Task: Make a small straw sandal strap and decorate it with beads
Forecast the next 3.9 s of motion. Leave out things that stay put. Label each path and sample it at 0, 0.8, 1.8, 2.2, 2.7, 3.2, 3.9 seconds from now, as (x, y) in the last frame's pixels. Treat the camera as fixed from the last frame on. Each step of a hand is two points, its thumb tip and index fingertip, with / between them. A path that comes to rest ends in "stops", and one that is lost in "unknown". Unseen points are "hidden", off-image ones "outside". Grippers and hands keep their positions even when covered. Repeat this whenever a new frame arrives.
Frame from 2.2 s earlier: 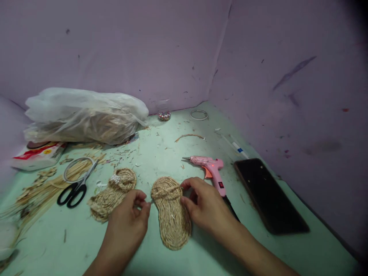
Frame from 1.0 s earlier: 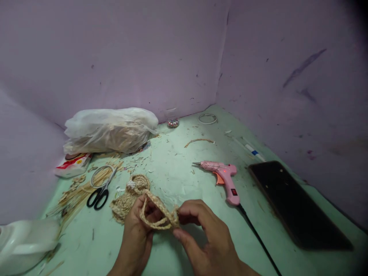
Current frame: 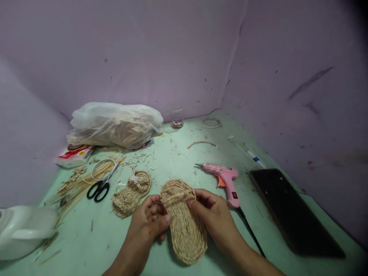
plain woven straw sandal: (183, 221) (188, 233) (182, 239) (179, 233) (182, 231) (180, 232) (181, 226)
left hand: (172, 214)/(163, 202) (166, 220)/(182, 207) (166, 214)/(171, 213) (166, 206)/(175, 206) (168, 206)/(176, 207) (170, 201)/(174, 202) (169, 202)/(172, 204)
right hand: (187, 201)/(183, 197) (183, 209)/(178, 205) (181, 212)/(177, 208) (183, 206)/(180, 204) (184, 205)/(181, 202) (179, 200)/(173, 189) (176, 198)/(176, 190)

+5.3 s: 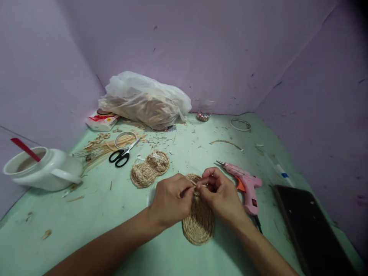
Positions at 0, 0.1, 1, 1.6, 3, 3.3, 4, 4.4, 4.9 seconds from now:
plain woven straw sandal: (198, 213) (198, 213) (197, 210) (198, 210) (195, 207) (195, 207) (195, 207) (195, 207) (196, 199)
left hand: (191, 189)/(195, 195) (189, 185)/(192, 189) (189, 186)/(193, 188) (190, 186)/(194, 189) (109, 123)/(97, 156) (148, 149)/(141, 150) (177, 187)/(169, 196) (180, 205)/(168, 216) (186, 202)/(185, 203)
right hand: (199, 187)/(203, 179) (199, 187)/(205, 179) (198, 186)/(202, 176) (198, 186)/(201, 176) (233, 170)/(234, 168) (241, 169)/(242, 169) (244, 192)/(258, 206) (230, 201)/(236, 212) (207, 202)/(212, 207)

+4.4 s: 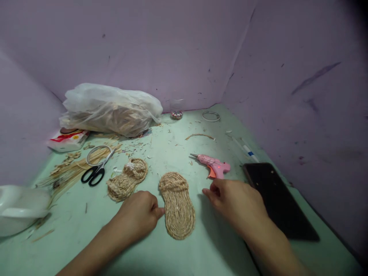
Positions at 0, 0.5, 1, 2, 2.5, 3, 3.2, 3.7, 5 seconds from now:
plain woven straw sandal: (177, 205) (175, 198) (174, 186) (182, 193) (179, 227) (177, 224) (178, 223) (172, 218) (166, 195)
pink hot glue gun: (217, 166) (217, 166) (217, 166) (217, 166) (217, 166) (217, 166) (217, 166) (217, 166) (225, 161)
left hand: (162, 209)/(150, 223) (166, 204)/(167, 205) (184, 203)/(186, 192) (180, 207)/(183, 208) (157, 202)/(178, 198) (163, 200)/(166, 201) (167, 201)/(163, 203) (167, 188)/(167, 189) (154, 183)/(151, 177)
right hand: (206, 191)/(213, 200) (185, 198)/(189, 201) (182, 203)/(179, 201) (189, 183)/(191, 173) (177, 210)/(170, 196) (176, 209)/(170, 194) (176, 209)/(171, 194) (176, 208)/(170, 194) (213, 174)/(218, 178)

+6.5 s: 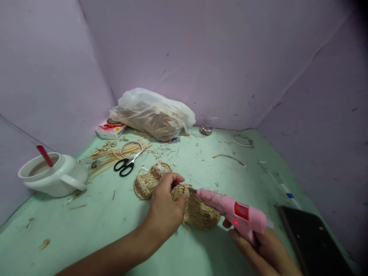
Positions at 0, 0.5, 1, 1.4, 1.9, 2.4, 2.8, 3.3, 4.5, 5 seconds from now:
pink hot glue gun: (238, 214) (236, 213) (242, 213) (241, 213) (239, 212) (242, 212) (247, 198) (236, 196) hidden hidden
left hand: (181, 194)/(183, 184) (183, 195)/(183, 184) (182, 194)/(182, 182) (183, 193)/(182, 183) (184, 193)/(182, 183) (183, 193)/(181, 183) (188, 194)/(185, 185) (189, 194)/(193, 192) (185, 186)/(185, 197) (186, 187)/(186, 195)
right hand: (234, 236)/(227, 215) (232, 236)/(226, 218) (236, 234)/(230, 222) (237, 233)/(229, 218) (236, 233)/(228, 218) (237, 232)/(233, 227) (232, 208)/(228, 203) (225, 208)/(224, 206) unknown

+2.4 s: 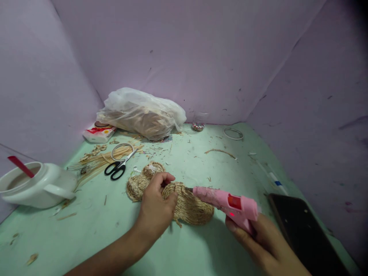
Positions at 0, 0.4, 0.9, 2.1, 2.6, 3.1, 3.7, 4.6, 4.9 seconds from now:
plain woven straw sandal: (187, 205) (190, 206) (193, 208) (190, 208) (191, 209) (192, 210) (192, 206) (197, 198) (197, 200)
pink hot glue gun: (231, 205) (235, 190) (225, 190) hidden hidden (250, 199) (234, 185) stops
left hand: (174, 192)/(172, 182) (179, 192)/(175, 183) (180, 192)/(183, 190) (174, 185)/(174, 195) (175, 185)/(176, 194) (175, 185)/(175, 193) (176, 182)/(174, 190) (173, 186)/(166, 170) (193, 203)/(190, 189)
right hand: (228, 224)/(224, 219) (221, 202)/(219, 197) (215, 203)/(215, 201) unknown

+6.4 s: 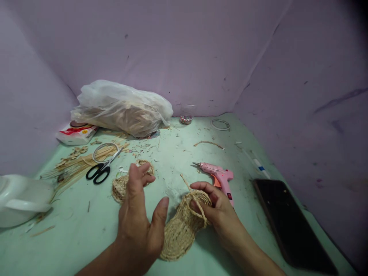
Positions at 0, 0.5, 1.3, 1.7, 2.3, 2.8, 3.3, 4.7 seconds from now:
plain woven straw sandal: (183, 225) (180, 233) (182, 238) (181, 238) (184, 237) (188, 235) (181, 232) (178, 247)
left hand: (160, 198)/(137, 163) (180, 201)/(173, 206) (178, 214)/(171, 216) (177, 216)/(172, 217) (173, 204)/(184, 200) (178, 212)/(184, 218) (164, 186)/(167, 182) (179, 211)/(177, 192)
right hand: (190, 200)/(192, 189) (184, 207)/(187, 193) (185, 213)/(190, 197) (185, 214)/(191, 199) (184, 212)/(192, 198) (184, 213)/(192, 199) (186, 208)/(194, 194) (178, 224)/(184, 199)

